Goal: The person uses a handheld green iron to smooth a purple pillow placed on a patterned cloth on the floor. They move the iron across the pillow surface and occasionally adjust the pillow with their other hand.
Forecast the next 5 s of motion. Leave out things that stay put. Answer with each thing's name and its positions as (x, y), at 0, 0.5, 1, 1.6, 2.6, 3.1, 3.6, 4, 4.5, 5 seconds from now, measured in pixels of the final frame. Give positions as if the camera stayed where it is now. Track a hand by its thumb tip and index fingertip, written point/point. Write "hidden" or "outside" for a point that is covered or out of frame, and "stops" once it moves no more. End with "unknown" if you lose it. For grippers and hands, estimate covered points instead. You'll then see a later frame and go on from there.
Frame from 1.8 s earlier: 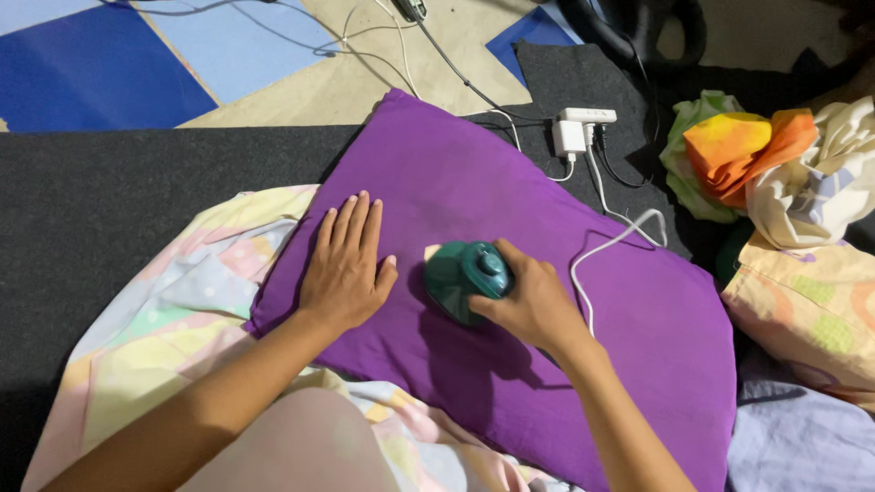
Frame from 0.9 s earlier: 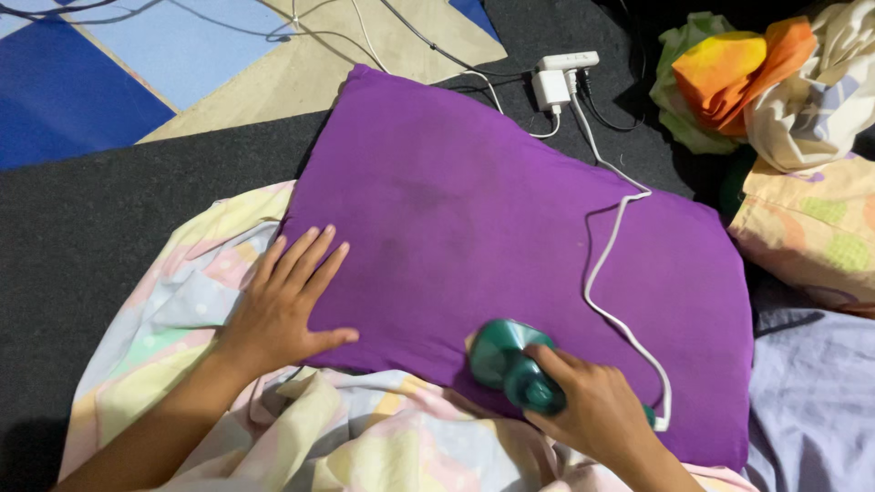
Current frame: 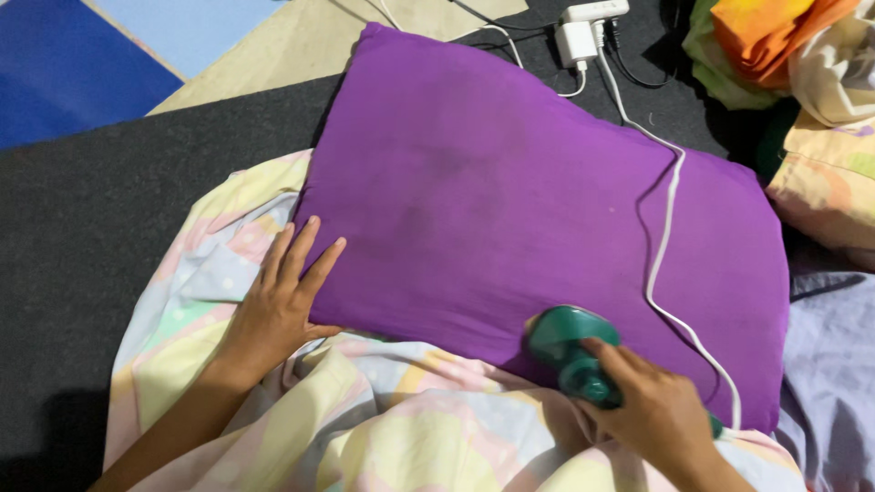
green handheld iron: (580, 357) (426, 324) (554, 356) (341, 291) (475, 268) (360, 218) (472, 227) (346, 181) (493, 183) (485, 135)
left hand: (342, 337)/(343, 241) (338, 341)/(334, 243) (333, 333)/(287, 227) (326, 321)/(251, 223) (329, 312)/(247, 218) (328, 312)/(249, 221) (351, 303)/(274, 208) (353, 297)/(273, 214) (363, 278)/(345, 206) (388, 276)/(356, 200)
right hand: (581, 397)/(584, 332) (430, 373)/(431, 307) (547, 393)/(560, 333) (347, 332)/(352, 272) (477, 307)/(489, 245) (367, 251)/(384, 199) (476, 256)/(486, 205) (355, 214)/(364, 146) (495, 205)/(507, 160) (479, 158)/(502, 116)

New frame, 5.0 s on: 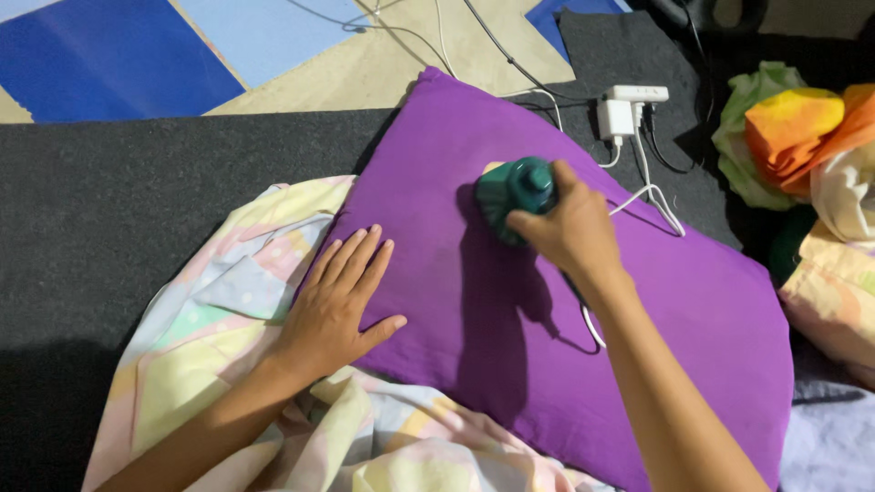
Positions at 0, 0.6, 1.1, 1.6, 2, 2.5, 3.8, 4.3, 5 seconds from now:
green handheld iron: (520, 198) (519, 138) (459, 148) (431, 167) (422, 147) (513, 72) (598, 136) (487, 84) (484, 100)
left hand: (406, 317)/(389, 240) (411, 323)/(383, 238) (410, 330)/(328, 233) (414, 327)/(323, 227) (413, 328)/(346, 230) (398, 325)/(377, 240) (428, 304)/(418, 222) (430, 307)/(425, 226) (429, 306)/(424, 226)
right hand: (511, 218)/(539, 183) (506, 148)/(522, 113) (456, 170)/(475, 124) (436, 186)/(443, 136) (427, 166)/(425, 107) (498, 76)/(519, 49) (581, 131)/(589, 129) (476, 85)/(493, 83) (475, 101)/(490, 105)

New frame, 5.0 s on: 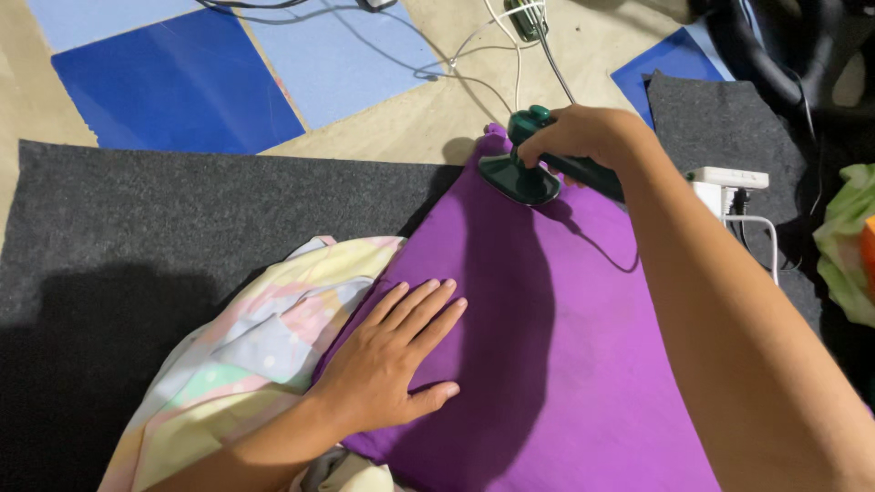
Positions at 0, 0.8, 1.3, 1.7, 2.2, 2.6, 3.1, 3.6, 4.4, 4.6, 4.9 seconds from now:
green handheld iron: (536, 157) (520, 143) (518, 152) (558, 178) (691, 267) (661, 237) (594, 188) (556, 164) (556, 171) (554, 185) (543, 221)
right hand: (527, 160)/(541, 162) (505, 147)/(536, 121) (511, 156)/(537, 136) (551, 182)/(566, 158) (685, 275)/(698, 253) (663, 250)/(671, 223) (586, 194)/(598, 179) (552, 169)/(575, 167) (549, 176)/(567, 165) (547, 192)/(571, 169) (536, 238)/(577, 195)

